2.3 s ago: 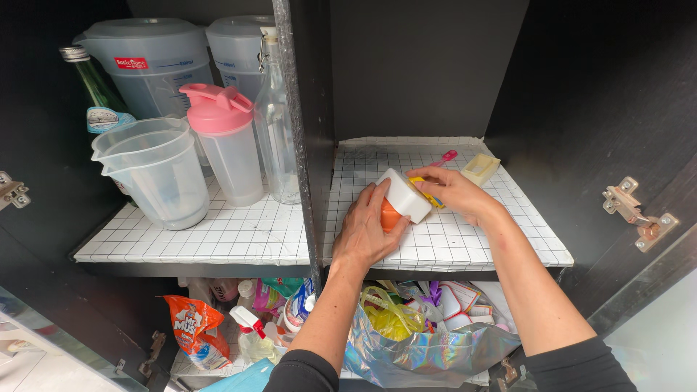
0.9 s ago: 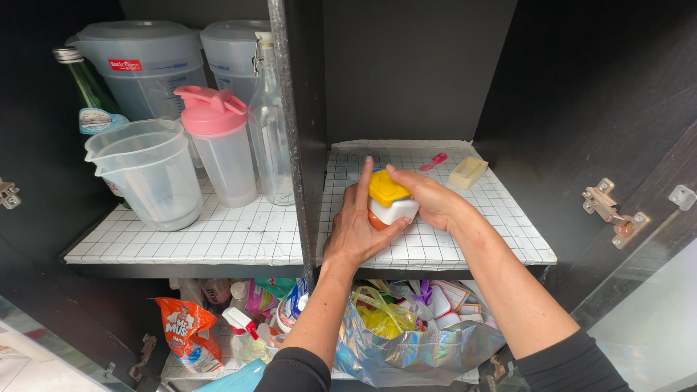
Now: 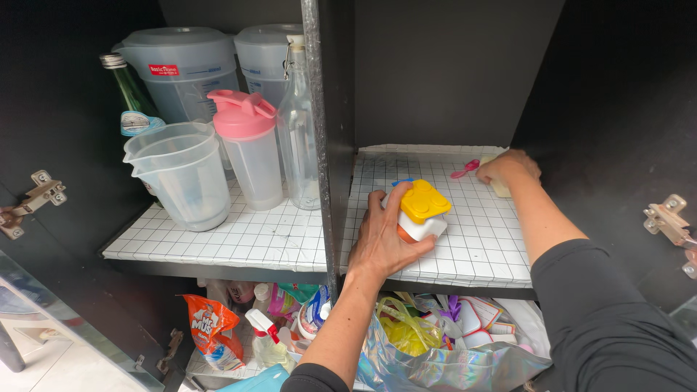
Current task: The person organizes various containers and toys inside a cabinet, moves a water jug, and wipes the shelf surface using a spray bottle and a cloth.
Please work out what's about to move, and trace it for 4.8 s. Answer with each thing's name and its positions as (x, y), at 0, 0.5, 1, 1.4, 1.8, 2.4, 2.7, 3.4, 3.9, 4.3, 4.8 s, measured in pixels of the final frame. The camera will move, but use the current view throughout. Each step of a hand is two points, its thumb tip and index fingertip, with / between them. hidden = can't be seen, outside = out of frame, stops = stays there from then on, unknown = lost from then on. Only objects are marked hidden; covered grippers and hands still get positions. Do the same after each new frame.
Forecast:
stack of small white and orange containers: (419, 226) (420, 231) (419, 230) (418, 232) (419, 231) (422, 228) (416, 224) (416, 197) (232, 165) hidden hidden
yellow toy-brick lid: (425, 201) (425, 202) (423, 202) (421, 204) (420, 204) (415, 202) (411, 194) (415, 161) (246, 79) hidden hidden
cream rectangular plastic case: (495, 180) (460, 175) (484, 188) (491, 195) (461, 192) (458, 218) (455, 218) (466, 203) (445, 268) hidden hidden
small pink spoon: (465, 169) (473, 175) (481, 181) (491, 178) (474, 163) (463, 193) (456, 192) (453, 140) (386, 58) hidden hidden
left hand: (433, 242)/(407, 182) (426, 250)/(411, 185) (423, 252)/(408, 192) (431, 244)/(404, 189) (432, 240)/(404, 188) (426, 231)/(403, 185) (424, 226)/(400, 178) (418, 199)/(397, 140) (263, 185)/(191, 10) unknown
right hand: (484, 181)/(507, 166) (458, 191)/(467, 174) (481, 207)/(493, 193) (476, 201)/(489, 190) (441, 175)/(444, 179) (441, 193)/(441, 198) (439, 191)/(435, 199) (454, 177)/(443, 185) (414, 214)/(394, 240) (132, 197)/(150, 268) unknown

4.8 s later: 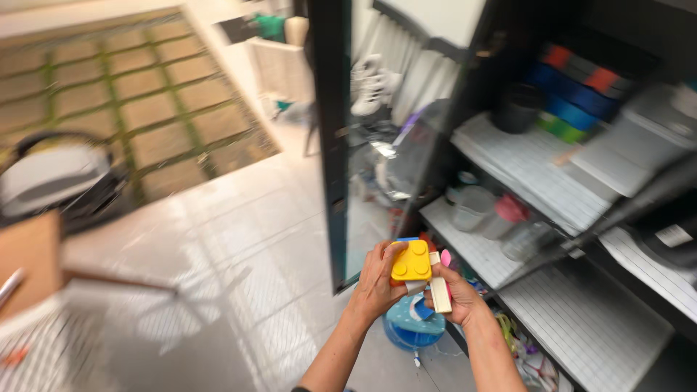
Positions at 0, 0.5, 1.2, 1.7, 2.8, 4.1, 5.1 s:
stack of small white and orange containers: (409, 284) (278, 303) outside outside outside outside outside
yellow toy-brick lid: (411, 260) (245, 299) outside outside outside outside hidden
cream rectangular plastic case: (440, 291) (317, 279) (117, 349) outside outside outside outside
small pink spoon: (445, 259) (300, 258) (61, 334) outside outside hidden hidden
left hand: (408, 280)/(403, 241) (270, 316)/(231, 285) outside outside outside outside outside
right hand: (434, 267)/(426, 272) (291, 270)/(288, 275) (45, 356)/(55, 363) outside outside outside outside

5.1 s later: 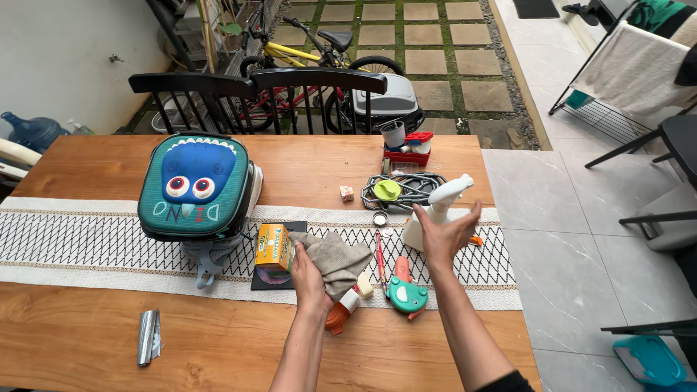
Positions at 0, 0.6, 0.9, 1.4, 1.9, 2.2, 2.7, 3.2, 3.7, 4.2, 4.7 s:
grey-beige cloth: (334, 261) outside outside hidden hidden hidden hidden hidden outside outside outside
white spray bottle: (429, 219) (490, 245) (594, 363) outside outside hidden outside outside outside outside outside
left hand: (295, 241)/(314, 234) (367, 258)/(385, 265) (459, 298)/(457, 295) outside outside outside outside outside outside outside outside
right hand: (415, 207)/(475, 201) (497, 222)/(523, 210) (624, 318)/(634, 290) outside unknown

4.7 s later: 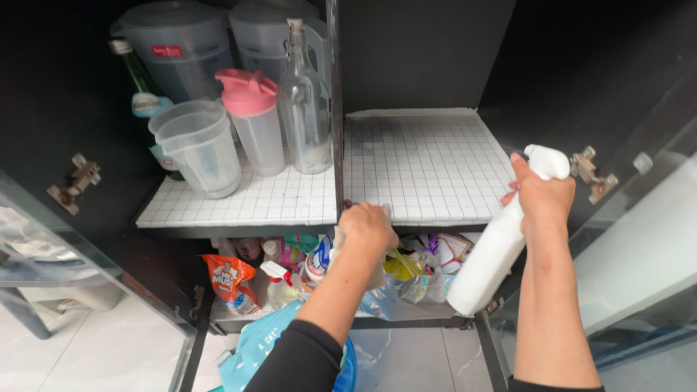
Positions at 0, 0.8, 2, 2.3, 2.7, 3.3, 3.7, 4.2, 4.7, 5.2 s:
grey-beige cloth: (370, 256) (370, 260) (367, 269) (368, 269) (365, 272) (364, 276) (363, 276) (365, 277) (421, 218) (465, 181)
white spray bottle: (497, 246) (513, 343) (510, 348) (513, 362) (514, 373) (458, 365) (448, 358) outside stops
left hand: (386, 241)/(375, 222) (382, 239)/(367, 221) (376, 243)/(365, 226) (379, 243)/(364, 225) (376, 231)/(361, 215) (376, 240)/(358, 209) (375, 242)/(356, 211) (382, 222)/(365, 219) (432, 159)/(422, 156) (414, 154)/(413, 139)
right hand: (512, 157)/(522, 159) (436, 175)/(442, 174) (464, 188)/(466, 190) (467, 209)/(469, 217) (502, 285)/(510, 285) (453, 326)/(474, 330) (441, 338)/(470, 327) (492, 278)/(501, 263) (452, 169)/(445, 165) (491, 103)/(524, 73)

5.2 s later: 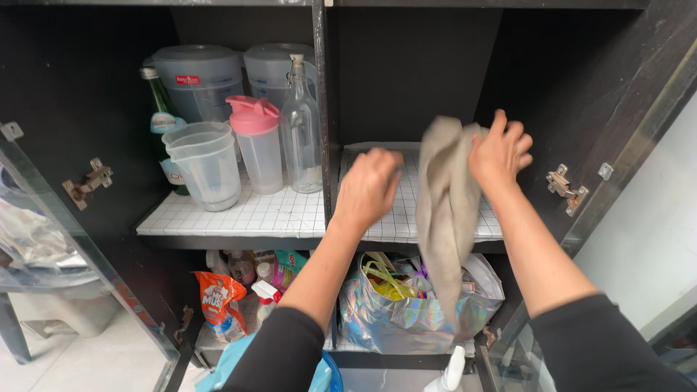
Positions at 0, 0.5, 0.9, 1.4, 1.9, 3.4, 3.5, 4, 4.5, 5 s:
grey-beige cloth: (446, 207) (443, 224) (447, 195) (395, 174) (435, 211) (359, 171) (363, 167) (411, 187) (445, 181) (458, 187)
left hand: (394, 175)/(394, 162) (394, 203)/(378, 174) (398, 204)/(379, 167) (402, 208)/(380, 168) (400, 208)/(378, 167) (405, 214)/(361, 169) (405, 213)/(361, 173) (406, 217)/(367, 193) (405, 219)/(366, 196) (408, 218)/(369, 199)
right hand: (464, 137)/(490, 114) (432, 197)/(447, 186) (424, 167)/(438, 160) (376, 171)/(377, 164) (353, 215)/(343, 188) (353, 188)/(351, 178) (358, 177)/(357, 169) (401, 159)/(406, 159) (438, 158)/(445, 161) (445, 178)/(456, 189)

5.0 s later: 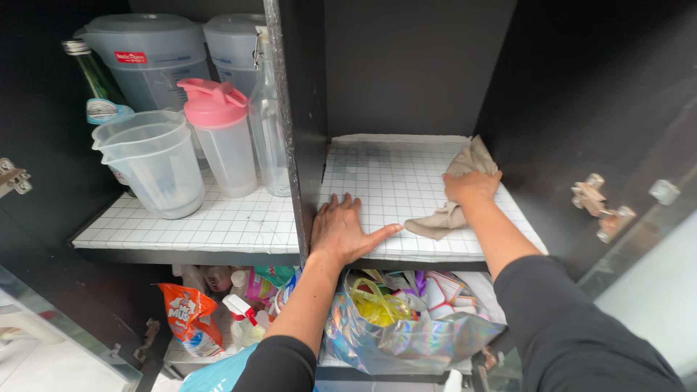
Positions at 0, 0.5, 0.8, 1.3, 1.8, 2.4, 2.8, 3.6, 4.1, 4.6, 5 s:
grey-beige cloth: (463, 185) (470, 243) (480, 271) (497, 120) (449, 213) (436, 157) (368, 151) (370, 239) (409, 190) (402, 158) (434, 148)
left hand: (401, 232)/(355, 203) (403, 231)/(363, 186) (398, 225)/(364, 179) (390, 217)/(365, 176) (390, 217)/(363, 175) (391, 222)/(360, 169) (389, 221)/(363, 170) (395, 246)/(362, 174) (404, 268)/(367, 195) (402, 265)/(366, 196) (398, 264)/(365, 196)
right hand: (448, 174)/(459, 186) (480, 224)/(486, 229) (470, 208)/(481, 210) (488, 50)/(538, 40) (433, 212)/(445, 195) (426, 157)/(434, 146) (358, 155)/(369, 143) (361, 240)/(355, 228) (403, 199)/(410, 184) (392, 162)/(401, 148) (421, 150)/(429, 135)

